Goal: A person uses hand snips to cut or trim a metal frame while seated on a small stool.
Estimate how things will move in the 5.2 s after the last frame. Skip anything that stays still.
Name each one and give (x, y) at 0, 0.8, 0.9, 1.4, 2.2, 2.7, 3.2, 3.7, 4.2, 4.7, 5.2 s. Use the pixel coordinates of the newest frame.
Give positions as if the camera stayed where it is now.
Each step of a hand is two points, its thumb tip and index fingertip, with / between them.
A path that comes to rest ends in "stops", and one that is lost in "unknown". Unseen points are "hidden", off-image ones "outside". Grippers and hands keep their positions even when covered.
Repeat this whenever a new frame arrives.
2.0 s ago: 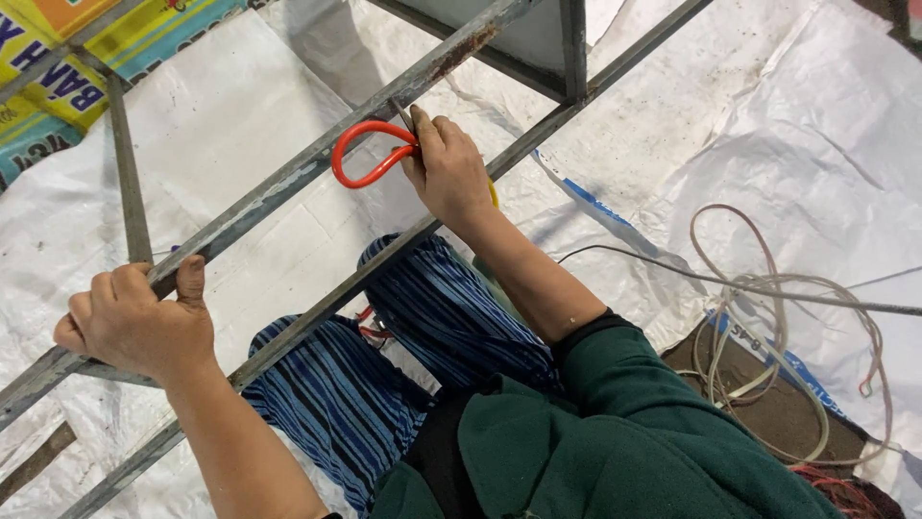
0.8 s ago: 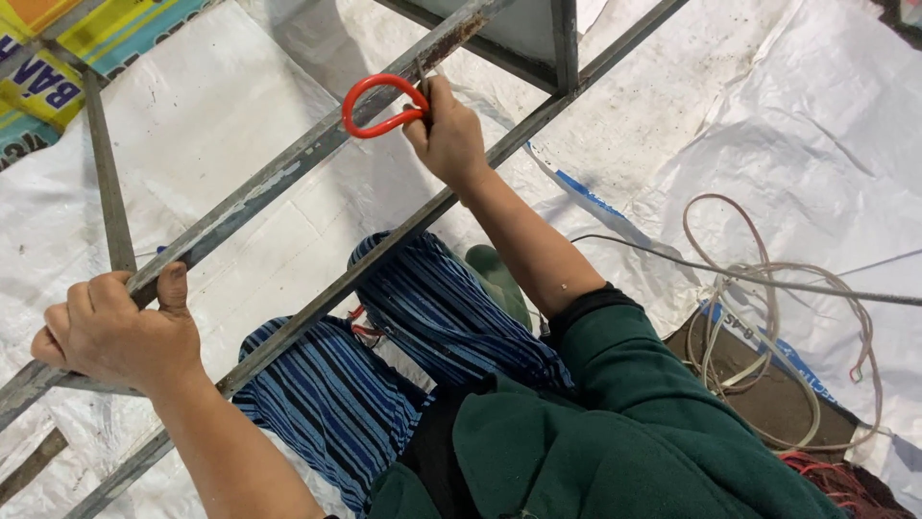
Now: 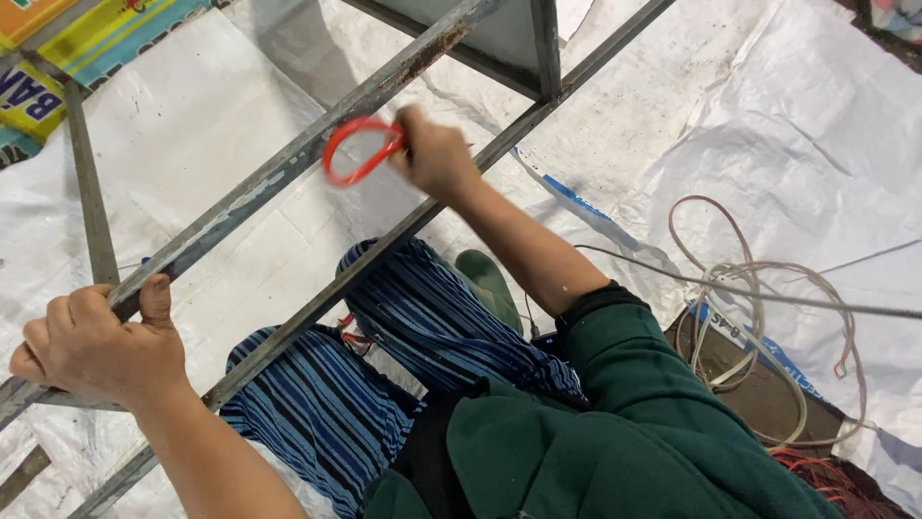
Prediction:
snips with red and yellow handles: (403, 147) (406, 144) (396, 147) (429, 114) (435, 122) (516, 70) (490, 77) (497, 73) (494, 72) (433, 110) (354, 183)
right hand: (408, 133)/(403, 128) (399, 138)/(400, 133) (395, 144)/(395, 141) (419, 117)/(421, 110) (426, 118)/(431, 114) (521, 29)/(511, 29) (487, 37)/(486, 53) (487, 39)/(489, 55) (485, 38)/(486, 55) (418, 84)/(427, 98) (334, 178)/(337, 180)

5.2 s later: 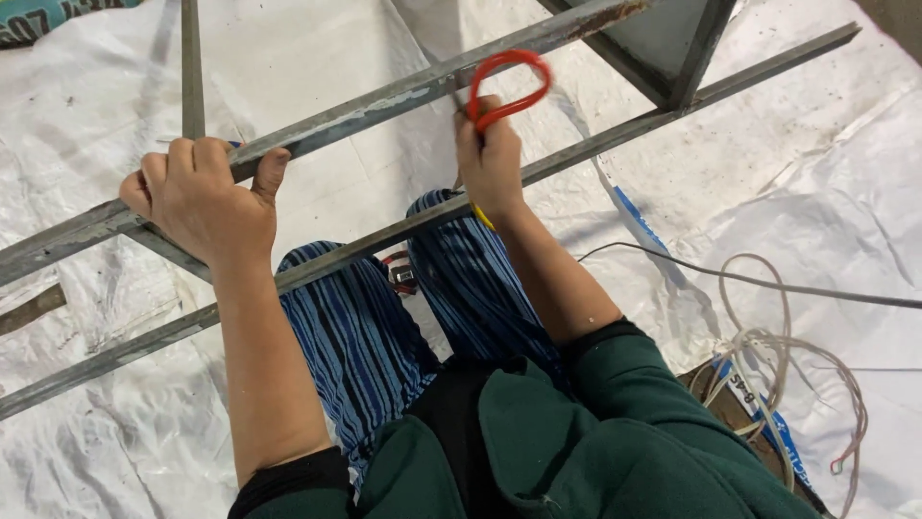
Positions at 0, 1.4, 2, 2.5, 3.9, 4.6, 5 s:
snips with red and yellow handles: (478, 130) (510, 122) (511, 113) (502, 127) (250, 232) (271, 230) (271, 234)
left hand: (282, 151)/(229, 159) (285, 152)/(228, 159) (283, 153)/(225, 162) (290, 152)/(232, 161) (237, 193)/(247, 202) (247, 188)/(264, 198) (240, 191)/(260, 203)
right hand: (462, 118)/(464, 122) (499, 107)/(499, 115) (499, 97)/(500, 104) (488, 112)/(489, 118) (438, 27)/(445, 55) (438, 25)/(452, 61) (438, 27)/(454, 61)

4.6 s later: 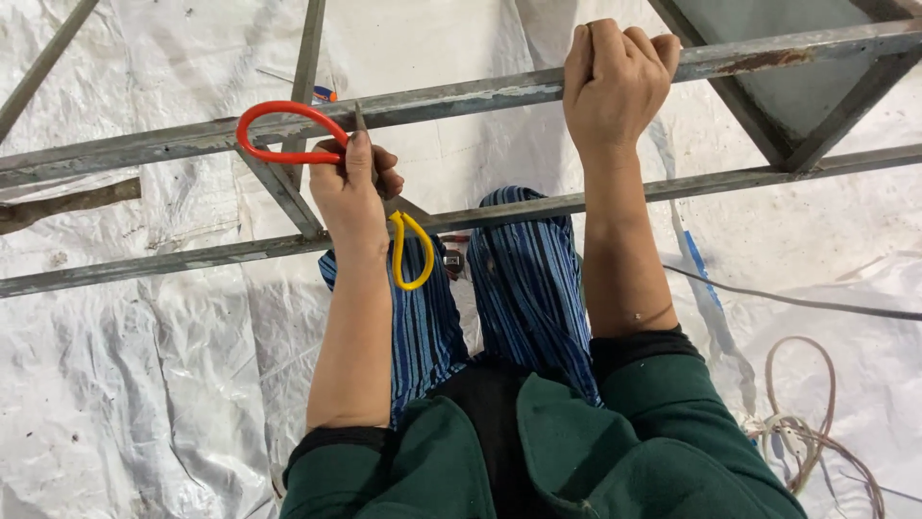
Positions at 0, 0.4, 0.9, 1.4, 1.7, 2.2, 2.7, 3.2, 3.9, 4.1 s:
snips with red and yellow handles: (363, 179) (362, 183) (369, 184) (421, 184) (386, 175) (371, 181) (372, 177) (403, 177) (335, 185) (330, 177)
left hand: (355, 133)/(365, 147) (348, 134)/(360, 150) (344, 134)/(365, 154) (415, 143)/(423, 159) (360, 134)/(380, 149) (346, 143)/(363, 157) (356, 133)/(378, 147) (382, 139)/(409, 157) (329, 138)/(337, 151) (329, 128)/(336, 140)

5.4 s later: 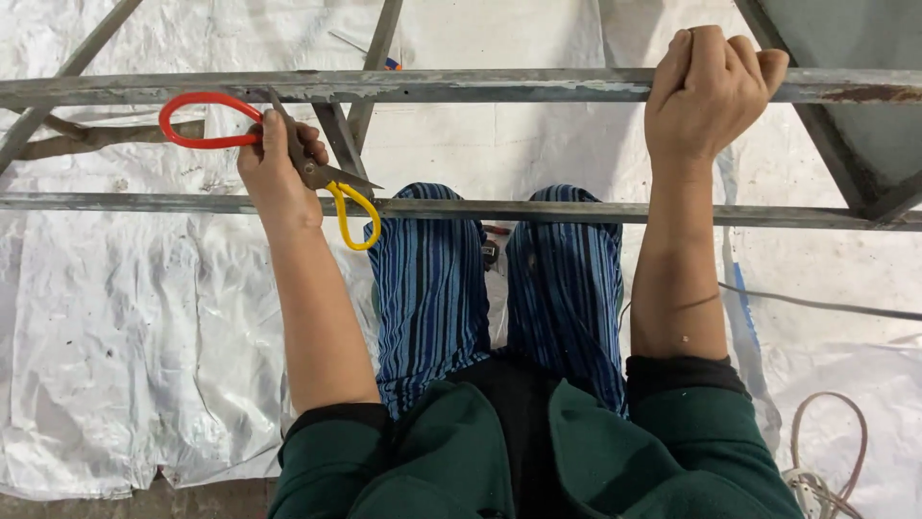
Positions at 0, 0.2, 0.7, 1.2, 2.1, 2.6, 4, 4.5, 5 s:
snips with red and yellow handles: (298, 159) (278, 161) (280, 162) (274, 158) (260, 156) (275, 155) (283, 160) (281, 158) (291, 158)
left hand: (269, 113)/(286, 124) (256, 116)/(272, 131) (247, 118)/(265, 129) (240, 113)/(260, 127) (228, 113)/(248, 129) (243, 111)/(259, 125) (256, 117)/(278, 133) (254, 115)/(280, 135) (262, 115)/(283, 133)

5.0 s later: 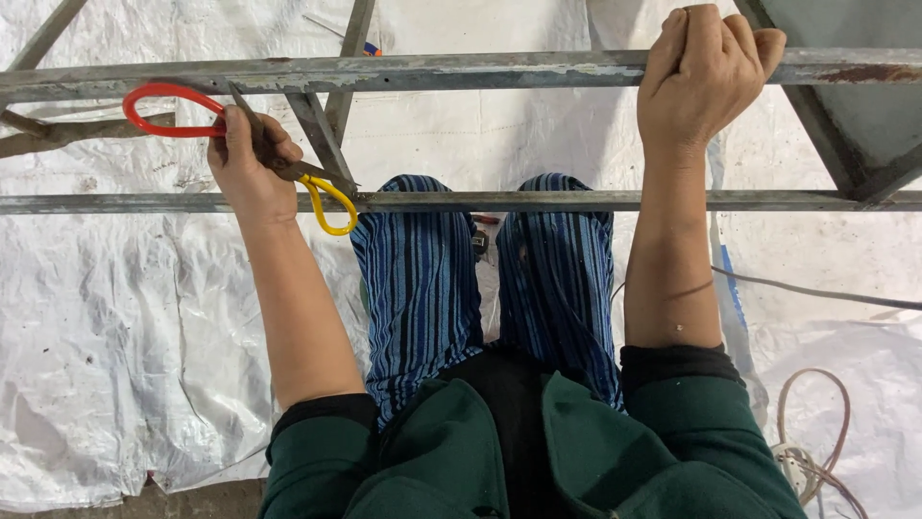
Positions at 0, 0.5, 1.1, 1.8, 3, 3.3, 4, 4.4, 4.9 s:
snips with red and yellow handles: (268, 153) (258, 152) (229, 144) (246, 154) (251, 153) (252, 151) (242, 155) stops
left hand: (233, 107)/(258, 126) (226, 102)/(253, 130) (220, 96)/(231, 119) (236, 110)/(254, 134) (225, 109)/(242, 131) (229, 102)/(244, 127) (220, 107)/(238, 133) (226, 102)/(243, 128) (249, 121)/(253, 136)
right hand: (688, 10)/(677, 55) (689, 8)/(679, 4) (687, 7)/(675, 44) (697, 6)/(678, 56) stops

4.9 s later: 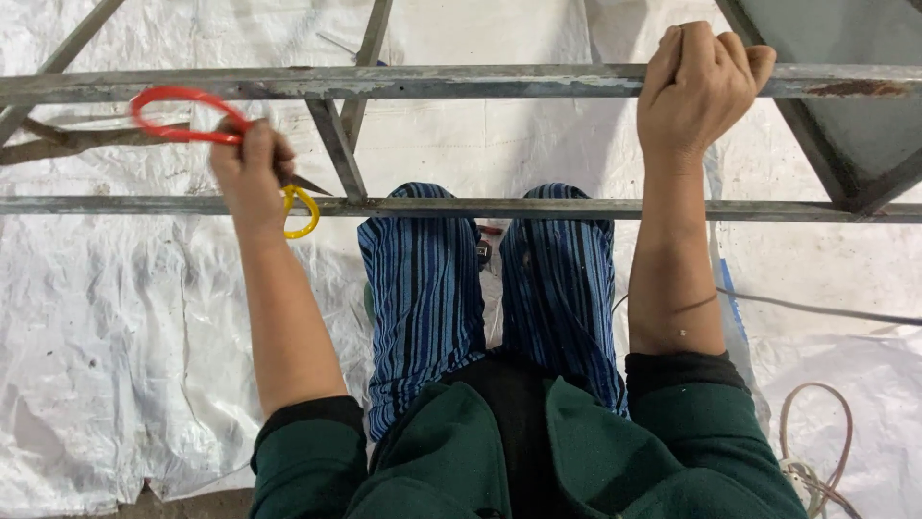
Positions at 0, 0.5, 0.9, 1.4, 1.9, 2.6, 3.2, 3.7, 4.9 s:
snips with red and yellow handles: (264, 159) (271, 154) (269, 155) (263, 158) (305, 151) (280, 160) (297, 160) (273, 159) (278, 154)
left hand: (269, 126)/(272, 140) (251, 110)/(262, 131) (254, 107)/(266, 133) (250, 115)/(255, 136) (302, 121)/(308, 144) (258, 109)/(279, 136) (267, 111)/(289, 134) (262, 113)/(272, 133) (259, 108)/(279, 140)

